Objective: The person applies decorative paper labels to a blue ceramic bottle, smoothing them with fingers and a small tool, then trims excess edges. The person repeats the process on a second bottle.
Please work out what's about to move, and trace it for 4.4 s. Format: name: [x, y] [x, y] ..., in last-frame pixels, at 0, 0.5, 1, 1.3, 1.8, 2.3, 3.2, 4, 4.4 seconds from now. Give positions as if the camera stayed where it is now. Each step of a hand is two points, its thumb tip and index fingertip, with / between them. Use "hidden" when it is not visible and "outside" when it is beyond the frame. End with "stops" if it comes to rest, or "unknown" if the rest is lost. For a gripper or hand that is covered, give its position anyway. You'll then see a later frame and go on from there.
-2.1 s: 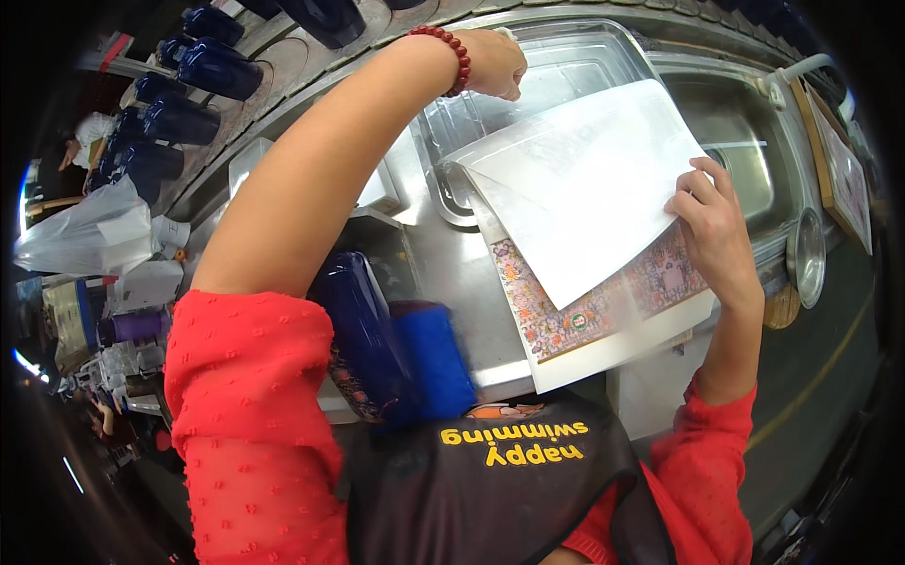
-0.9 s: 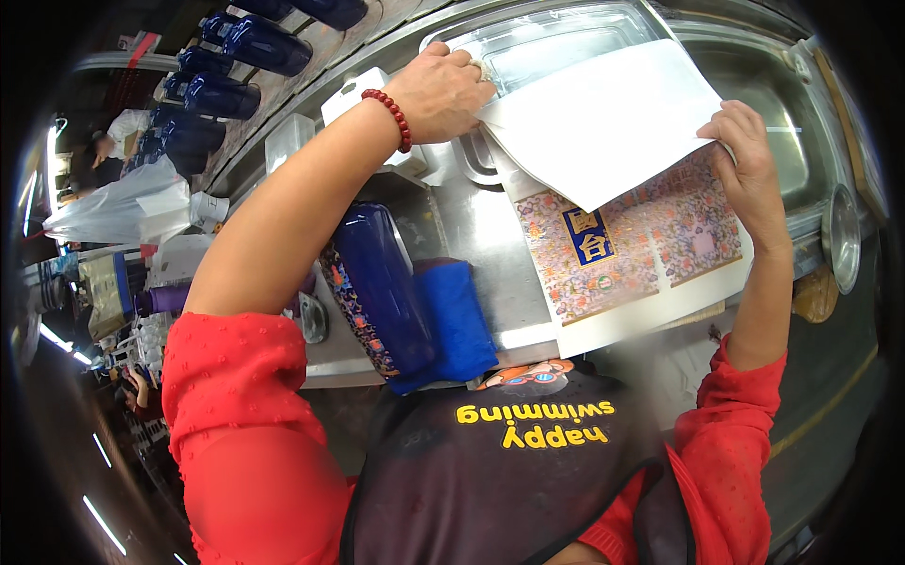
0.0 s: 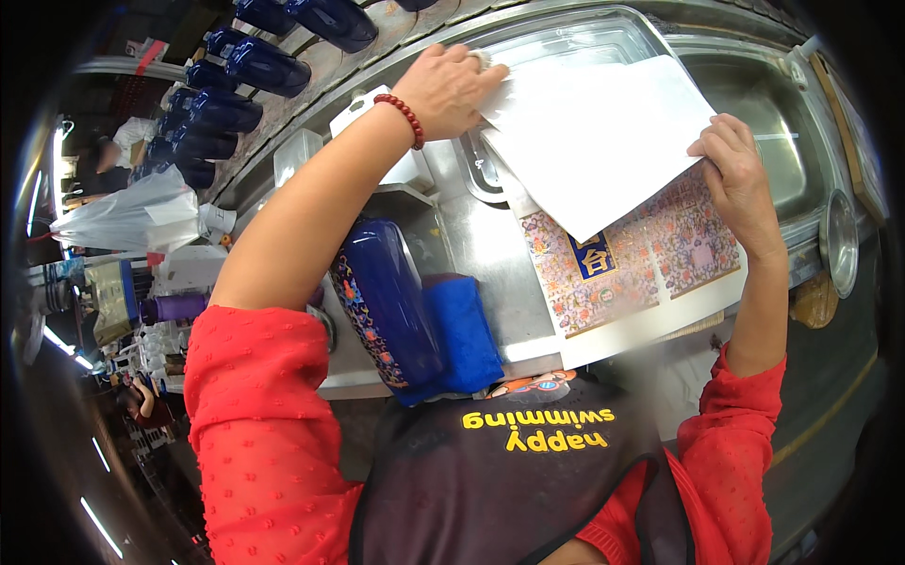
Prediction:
ornate floral decal label: hidden [523, 68] outside outside [466, 61] [767, 164] [790, 362] [764, 151] [735, 113]
translucent backing paper: hidden [507, 40] outside outside [432, 17] [757, 138] [753, 389] hidden hidden
large white cover sheet: [597, 141] [589, 132] [543, 69] [517, 58] stops
left hand: [475, 106]/[499, 73] [459, 10]/[464, 14] outside outside outside [678, 11]/[687, 29] [746, 378]/[758, 352] [722, 333]/[744, 303] [511, 374]/[505, 333]
right hand: [708, 159]/[701, 149] [695, 125]/[688, 122] outside outside [550, 24]/[537, 4] [803, 163]/[794, 141] [818, 368]/[819, 362] [789, 86]/[788, 88] [742, 111]/[749, 112]

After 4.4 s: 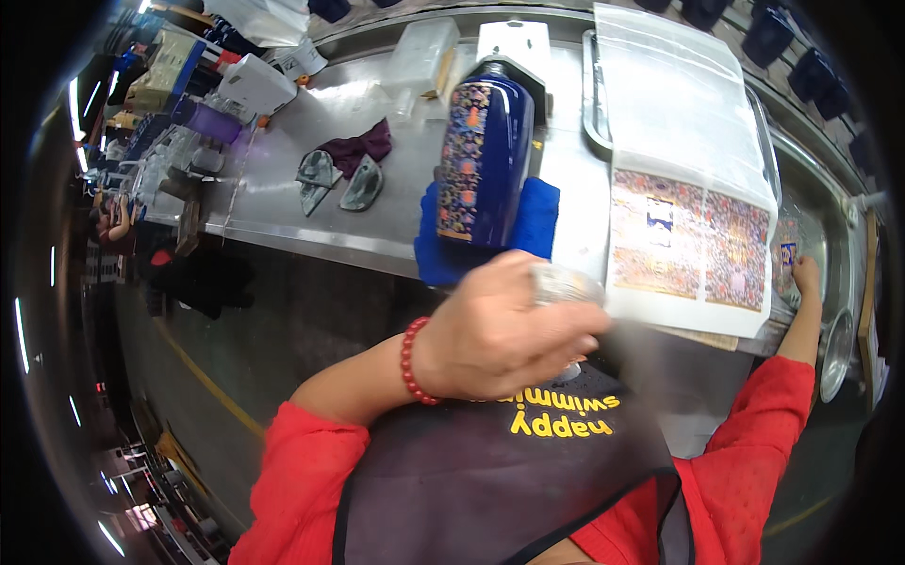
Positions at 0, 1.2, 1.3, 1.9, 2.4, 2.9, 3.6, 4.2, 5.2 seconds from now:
blue ceramic bottle: [485, 158] [470, 155] [468, 148] [468, 148] [468, 148] [473, 152] stops
ornate floral decal label: [788, 254] [503, 111] [464, 127] [485, 169] [488, 162] [479, 158] [474, 154] [480, 155] [513, 145]
left hand: [559, 336]/[587, 295] [459, 228]/[407, 119] [462, 189]/[406, 84] [462, 106]/[458, 119] [446, 83]/[447, 84] [468, 188]/[456, 105] [464, 207]/[454, 103] [462, 237]/[439, 112] [484, 256]/[438, 143]
right hand: [794, 257]/[798, 262] [547, 73]/[589, 70] [507, 87]/[564, 82] [523, 107]/[546, 107] [555, 101]/[566, 92] [500, 181]/[530, 110] [496, 204]/[520, 117] [504, 216]/[532, 118] [512, 217]/[551, 128]

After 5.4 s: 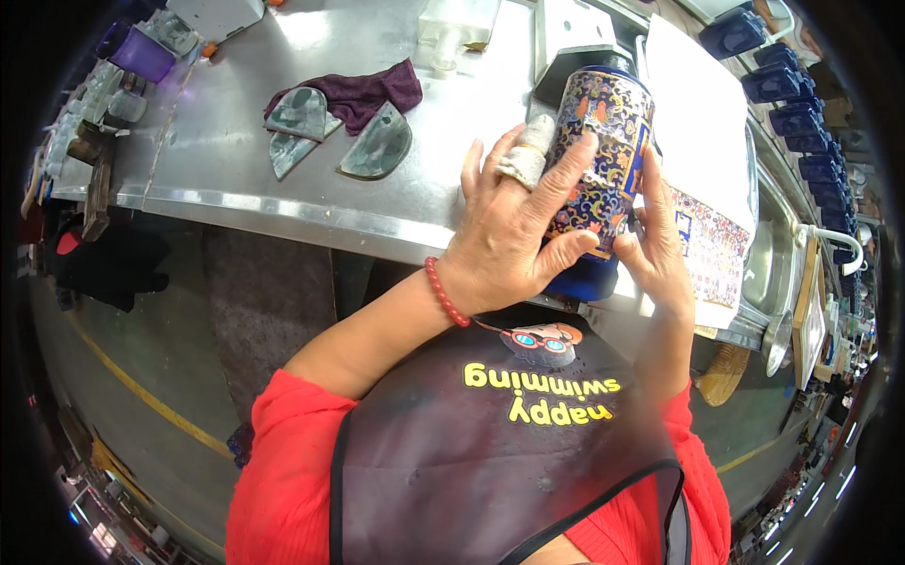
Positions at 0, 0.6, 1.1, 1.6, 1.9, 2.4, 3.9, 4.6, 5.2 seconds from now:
left hand: [594, 252]/[589, 148] [601, 257]/[599, 147] [599, 260]/[596, 147] [599, 259]/[598, 147] [601, 254]/[599, 146] [574, 79]/[579, 65] [550, 86]/[589, 77] [541, 93]/[591, 72] [564, 148]/[565, 89]
right hand: [609, 241]/[643, 152] [615, 243]/[642, 148] [621, 183]/[640, 113] [620, 177]/[635, 108] [618, 178]/[636, 107] [604, 185]/[624, 112] [603, 187]/[620, 110] [609, 183]/[625, 110] [626, 187]/[638, 127]

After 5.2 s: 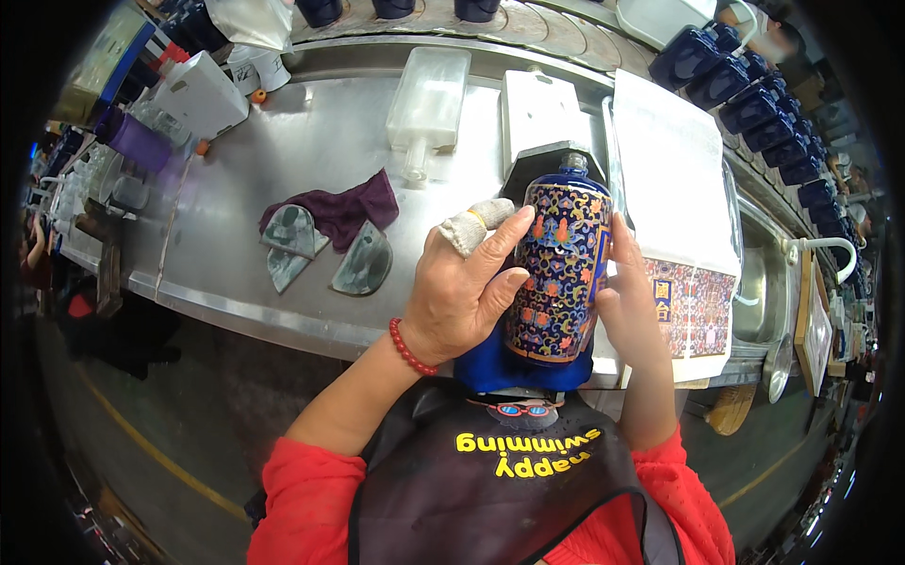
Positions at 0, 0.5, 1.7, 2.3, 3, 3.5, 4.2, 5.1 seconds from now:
left hand: [528, 275]/[527, 212] [549, 366]/[498, 257] [563, 362]/[506, 260] [559, 359]/[507, 259] [556, 359]/[509, 259] [553, 359]/[507, 256] [556, 355]/[510, 258] [519, 355]/[509, 285]
right hand: [595, 290]/[610, 217] [596, 306]/[611, 224] [593, 302]/[613, 222] [591, 308]/[615, 222] stops

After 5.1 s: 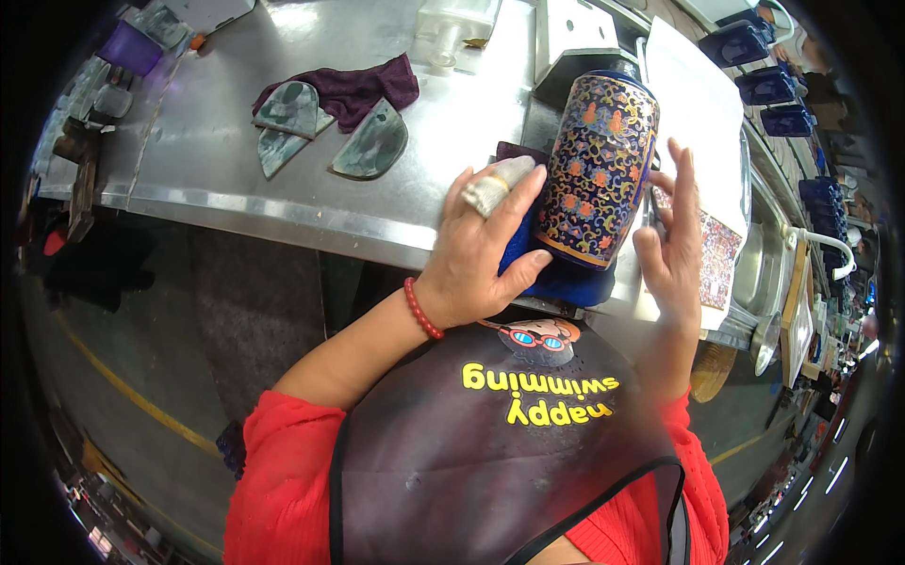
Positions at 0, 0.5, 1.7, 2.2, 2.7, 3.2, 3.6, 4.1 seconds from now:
small black scraper: hidden hidden hidden hidden hidden [668, 259] [652, 77] [667, 47]
left hand: [541, 259]/[539, 176] [530, 278]/[551, 228] [549, 262]/[543, 218] [555, 247]/[548, 218] [553, 242]/[545, 220] [564, 304]/[589, 269] [566, 305]/[585, 283] [578, 314]/[594, 287]
right hand: [625, 233]/[663, 150] [585, 298]/[572, 248] [590, 299]/[585, 249] [591, 298]/[585, 248] [590, 298]/[589, 246] [645, 258]/[659, 213] [629, 108]/[630, 88] [648, 48]/[650, 32]

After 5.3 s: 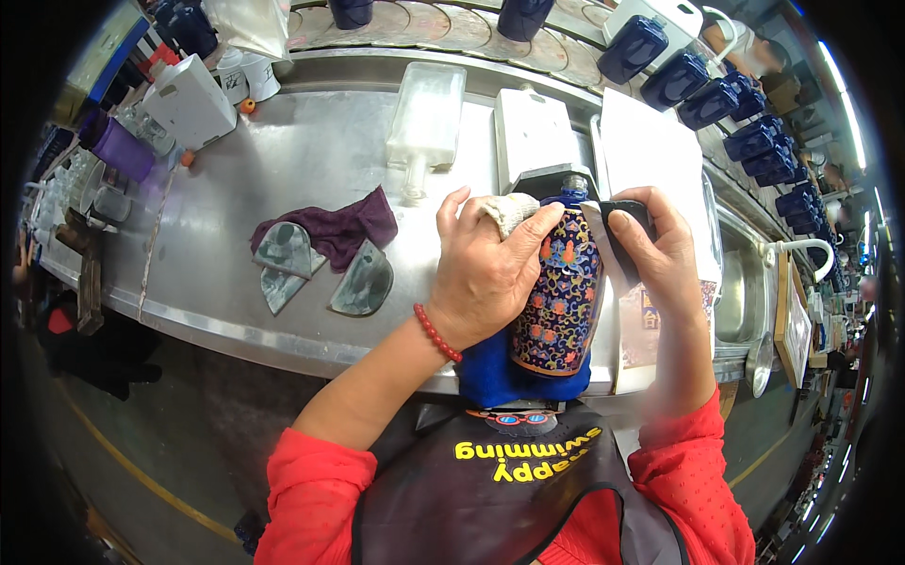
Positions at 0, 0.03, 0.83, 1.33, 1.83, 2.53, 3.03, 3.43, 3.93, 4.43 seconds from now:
small black scraper: [619, 234] [619, 234] [625, 241] [625, 244] [628, 245] [637, 252] [638, 254] [641, 243] [547, 409] [604, 361]
left hand: [531, 248]/[559, 208] [532, 247]/[560, 208] [527, 255]/[569, 219] [526, 242]/[561, 206] [533, 245]/[563, 200] [531, 264]/[569, 217] [539, 263]/[569, 214] [536, 279]/[553, 227] [509, 378]/[530, 342] [495, 382]/[532, 364]
right hand: [611, 214]/[610, 207] [611, 214]/[610, 207] [618, 223]/[617, 213] [618, 226]/[618, 215] [621, 228]/[620, 218] [629, 249]/[637, 230] [630, 248]/[637, 230] [627, 241]/[637, 226] [566, 421]/[562, 415] [593, 368]/[607, 351]

